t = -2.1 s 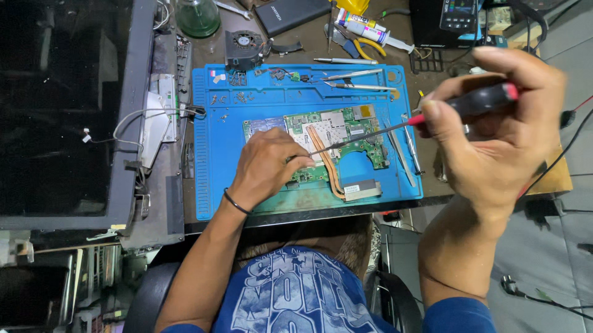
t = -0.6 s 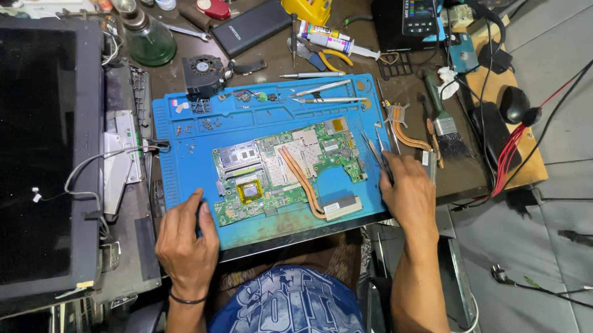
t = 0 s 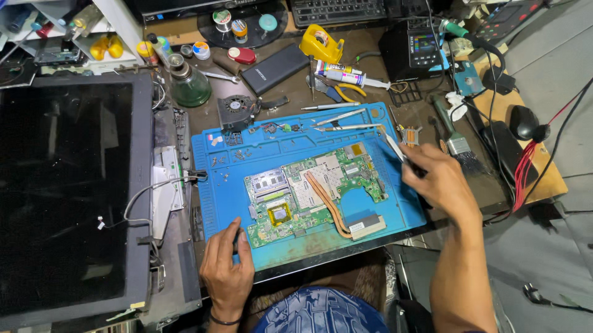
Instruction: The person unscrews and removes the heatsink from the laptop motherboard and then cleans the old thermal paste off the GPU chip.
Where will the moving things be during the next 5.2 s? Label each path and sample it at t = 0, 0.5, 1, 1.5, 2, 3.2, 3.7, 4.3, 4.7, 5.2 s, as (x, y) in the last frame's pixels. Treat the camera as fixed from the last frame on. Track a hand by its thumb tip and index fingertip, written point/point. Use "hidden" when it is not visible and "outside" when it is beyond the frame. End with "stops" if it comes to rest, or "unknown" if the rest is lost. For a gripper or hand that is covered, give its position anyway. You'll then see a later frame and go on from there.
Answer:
red and black screwdriver: (414, 174) (414, 174) (414, 174) (414, 174) (414, 174) (465, 190) (423, 201) (415, 198) (399, 191) (397, 158)
bunch of metal tweezers: (396, 149) (334, 122) stops
left hand: (242, 235)/(239, 223) (241, 236)/(239, 223) (282, 244)/(275, 234) (282, 239)/(290, 230) (290, 237)/(291, 232) (291, 244)/(290, 234) stops
right hand: (406, 167)/(401, 144) (356, 125)/(340, 114) (336, 238)/(353, 216) (335, 235)/(344, 224) (338, 235)/(348, 223) (516, 187)/(525, 173) (452, 179)/(470, 178) (449, 175)/(469, 175) (418, 168)/(445, 159) (400, 124)/(455, 141)

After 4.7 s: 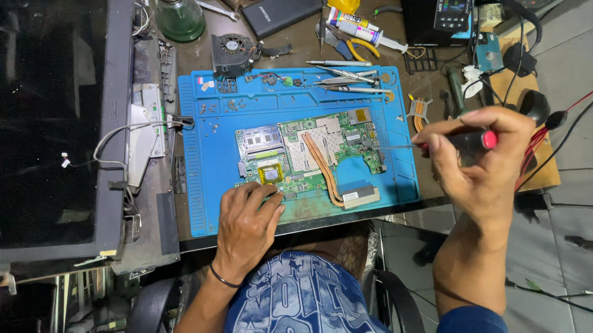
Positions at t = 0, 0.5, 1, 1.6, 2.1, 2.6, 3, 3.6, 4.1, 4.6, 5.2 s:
red and black screwdriver: (435, 145) (424, 115) (415, 122) (409, 129) (413, 128) (436, 125) (423, 128) (452, 119) (407, 95) (341, 94) (319, 100)
left hand: (281, 205)/(281, 195) (280, 205)/(280, 194) (280, 206)/(279, 194) (336, 159)/(338, 139) (387, 133)/(385, 138) (408, 142)/(392, 135) (399, 139)/(393, 132) (345, 151)/(340, 138) (280, 143)/(280, 133) (256, 137)/(251, 140) (257, 130)/(250, 134)
right hand: (435, 134)/(471, 125) (418, 86)/(476, 111) (409, 115)/(448, 103) (422, 141)/(424, 99) (402, 149)/(420, 98) (407, 139)/(426, 85) (409, 134)/(415, 109) (460, 89)/(487, 85) (417, 64)/(434, 64) (348, 69)/(358, 68) (325, 75)/(327, 80)

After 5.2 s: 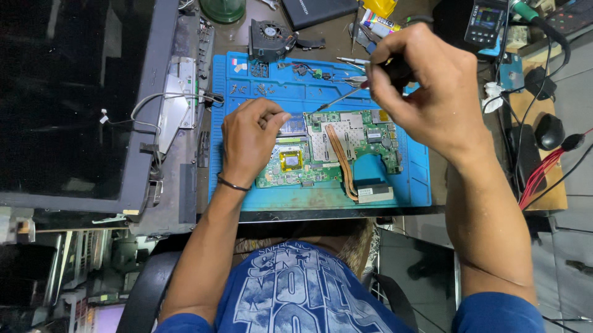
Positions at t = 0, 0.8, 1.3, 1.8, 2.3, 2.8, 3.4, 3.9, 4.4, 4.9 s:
red and black screwdriver: (368, 84) (347, 88) (348, 87) (365, 80) (370, 84) (365, 80) (359, 77) (363, 81) (377, 81) (481, 104)
left hand: (288, 115)/(281, 119) (329, 110)/(331, 103) (329, 108)/(332, 102) (265, 102)/(251, 102) (249, 110)/(244, 105) (326, 112)/(337, 94) (346, 106)/(340, 84) (343, 108)/(340, 85) (304, 120)/(304, 102) (290, 124)/(280, 124)
right hand: (375, 63)/(378, 66) (352, 68)/(350, 70) (356, 69)/(353, 70) (354, 70)/(406, 50) (366, 84)/(366, 54) (342, 94)/(361, 55) (360, 54)/(364, 40) (355, 63)/(359, 39) (377, 56)/(389, 41) (489, 80)/(516, 88)

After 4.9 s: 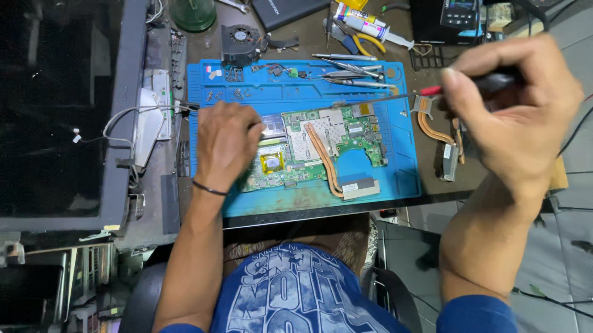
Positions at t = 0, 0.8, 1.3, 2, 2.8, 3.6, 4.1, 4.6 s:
red and black screwdriver: (435, 91) (434, 146) (420, 139) stops
left hand: (265, 126)/(256, 127) (237, 141)/(234, 129) (290, 192)/(266, 129) (282, 191)/(276, 118) (283, 195)/(278, 134) (281, 199)/(278, 137) (281, 207)/(284, 142) (280, 204)/(286, 144)
right hand: (446, 65)/(472, 70) (427, 155)/(429, 150) (348, 163)/(357, 156) (327, 177)/(337, 183) (330, 180)/(338, 185) (340, 172)/(344, 150) (357, 154)/(324, 106) (360, 148)/(324, 101)

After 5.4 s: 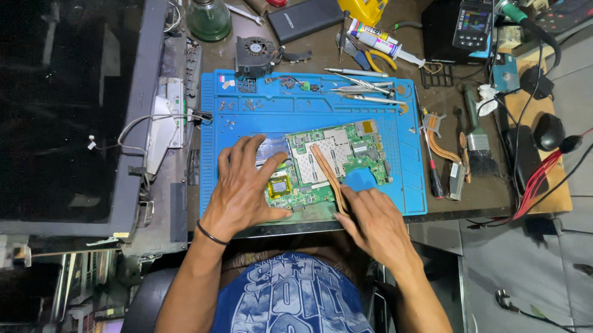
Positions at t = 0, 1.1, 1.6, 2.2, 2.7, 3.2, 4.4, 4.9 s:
heatsink with large metal plate and copper pipes: (327, 168) (401, 142) (429, 146) (443, 155) (449, 150) (438, 147) (430, 154) (425, 153)
right hand: (336, 219)/(341, 191) (443, 168)/(422, 156) (463, 181)/(444, 168) (462, 183)/(445, 182) (462, 180)/(444, 175) (454, 179)/(433, 189) (454, 187)/(433, 190) (452, 187)/(433, 185)

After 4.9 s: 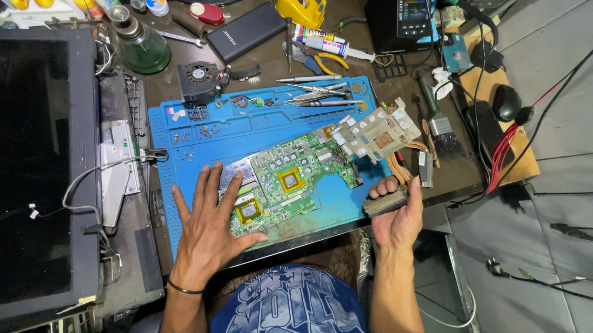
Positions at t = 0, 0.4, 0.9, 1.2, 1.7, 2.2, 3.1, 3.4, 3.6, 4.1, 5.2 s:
heatsink with large metal plate and copper pipes: (386, 150) (386, 150) (384, 152) (383, 152) (424, 142) (390, 144) (381, 142) stops
left hand: (267, 239)/(241, 175) (267, 239)/(240, 175) (268, 238)/(241, 175) (268, 239)/(242, 176) (268, 240)/(240, 172) (260, 236)/(241, 159) (268, 207)/(246, 142) (266, 208)/(253, 141) (258, 200)/(254, 143) (255, 197)/(255, 145) (253, 161)/(248, 151)
right hand: (417, 179)/(400, 179) (417, 180)/(401, 176) (416, 180)/(397, 182) (415, 181)/(396, 178) (446, 174)/(431, 169) (416, 169)/(404, 159) (323, 174)/(312, 133) (315, 175)/(297, 129) stops

